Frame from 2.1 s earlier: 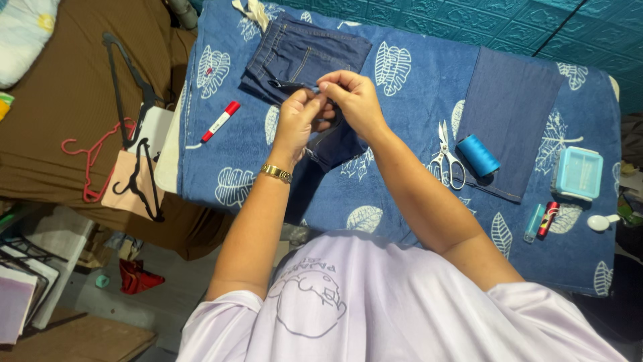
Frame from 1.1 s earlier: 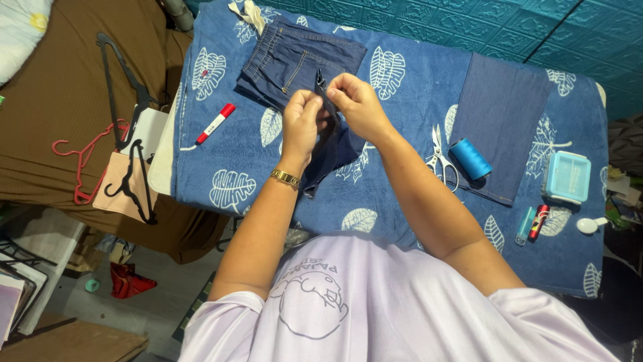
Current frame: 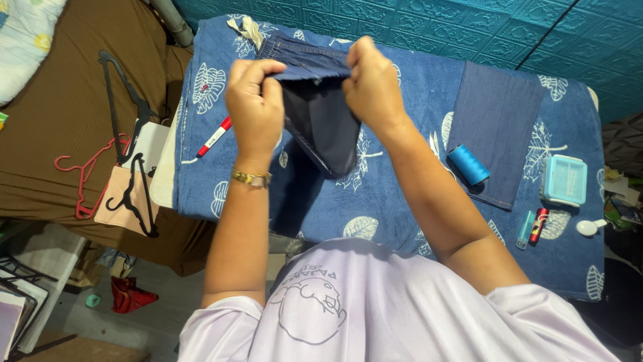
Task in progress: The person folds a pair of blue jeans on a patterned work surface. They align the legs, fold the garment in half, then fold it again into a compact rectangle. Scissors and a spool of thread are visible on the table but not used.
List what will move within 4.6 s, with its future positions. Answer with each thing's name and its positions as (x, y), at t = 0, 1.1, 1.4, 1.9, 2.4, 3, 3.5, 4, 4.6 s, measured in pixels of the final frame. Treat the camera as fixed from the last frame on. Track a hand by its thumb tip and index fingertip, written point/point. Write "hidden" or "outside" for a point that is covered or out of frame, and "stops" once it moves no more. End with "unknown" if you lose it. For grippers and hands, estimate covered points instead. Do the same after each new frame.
blue denim jeans with elastic waistband: (313, 93) (312, 69) (305, 92) (304, 115) (321, 127) (311, 127) (312, 126) (313, 123) (311, 121)
left hand: (271, 80)/(282, 69) (229, 83)/(233, 58) (244, 122)/(246, 97) (284, 188)/(289, 166) (310, 181)/(315, 176) (327, 184)/(329, 169) (328, 171)/(328, 170) (325, 166)/(326, 162) (332, 178)/(335, 165)
right hand: (351, 75)/(354, 63) (406, 28)/(405, 28) (370, 96)/(365, 84) (358, 166)/(355, 154) (374, 161)/(365, 151) (342, 176)/(334, 165) (346, 173)/(340, 164) (345, 173)/(342, 156) (363, 167)/(354, 151)

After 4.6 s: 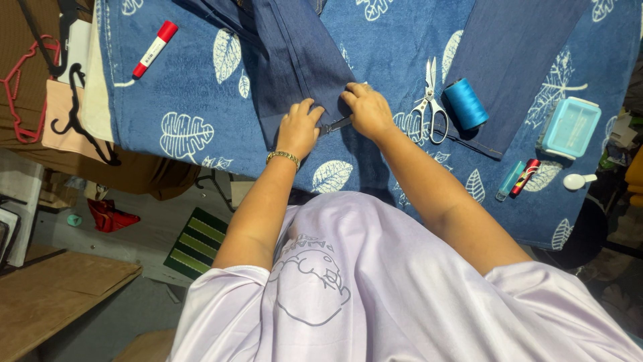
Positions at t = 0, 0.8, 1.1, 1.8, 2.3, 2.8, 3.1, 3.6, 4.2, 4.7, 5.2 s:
blue denim jeans with elastic waistband: (293, 48) (293, 48) (292, 53) (292, 59) (292, 59) (292, 56) (296, 52) (293, 48) (286, 35) (290, 27) (274, 9)
left hand: (317, 127)/(321, 111) (310, 99)/(315, 89) (316, 126)/(325, 109) (317, 130)/(316, 121) (317, 136)/(313, 124) (316, 128)/(314, 126) (316, 118)/(313, 118) (318, 116)/(313, 109) (312, 99)/(310, 98) (275, 38)/(273, 36) (265, 37)/(263, 39)
right hand: (355, 114)/(345, 93) (323, 125)/(341, 72) (334, 123)/(342, 73) (326, 130)/(322, 117) (327, 134)/(320, 114) (327, 133)/(320, 114) (327, 127)/(322, 113) (324, 112)/(323, 107) (330, 98)/(334, 92) (329, 93)/(342, 81) (315, 67)/(316, 68)

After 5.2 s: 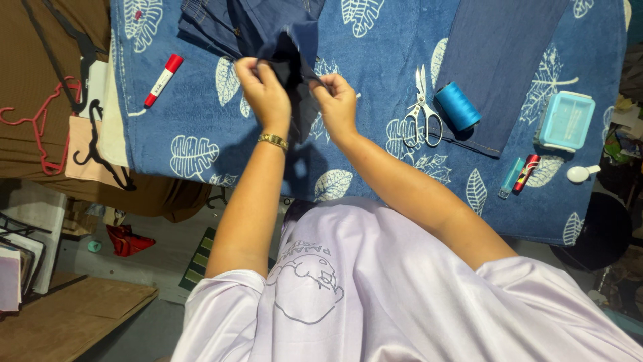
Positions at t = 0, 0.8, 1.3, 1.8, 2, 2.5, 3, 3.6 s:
blue denim jeans with elastic waistband: (271, 35) (265, 30) (278, 25) (272, 21) (273, 29) (271, 25) (268, 35) (269, 33)
left hand: (264, 61)/(262, 63) (283, 51)/(285, 49) (280, 37)/(277, 33) (207, 41)/(203, 40) (206, 50)/(201, 51) (202, 46)/(191, 45) (189, 34)/(177, 30) (196, 27)/(183, 14)
right hand: (313, 84)/(314, 85) (296, 73)/(293, 72) (323, 47)/(328, 52) (364, 42)/(363, 29) (348, 45)/(355, 43) (356, 43)/(363, 33) (353, 78)/(332, 78) (341, 73)/(349, 75)

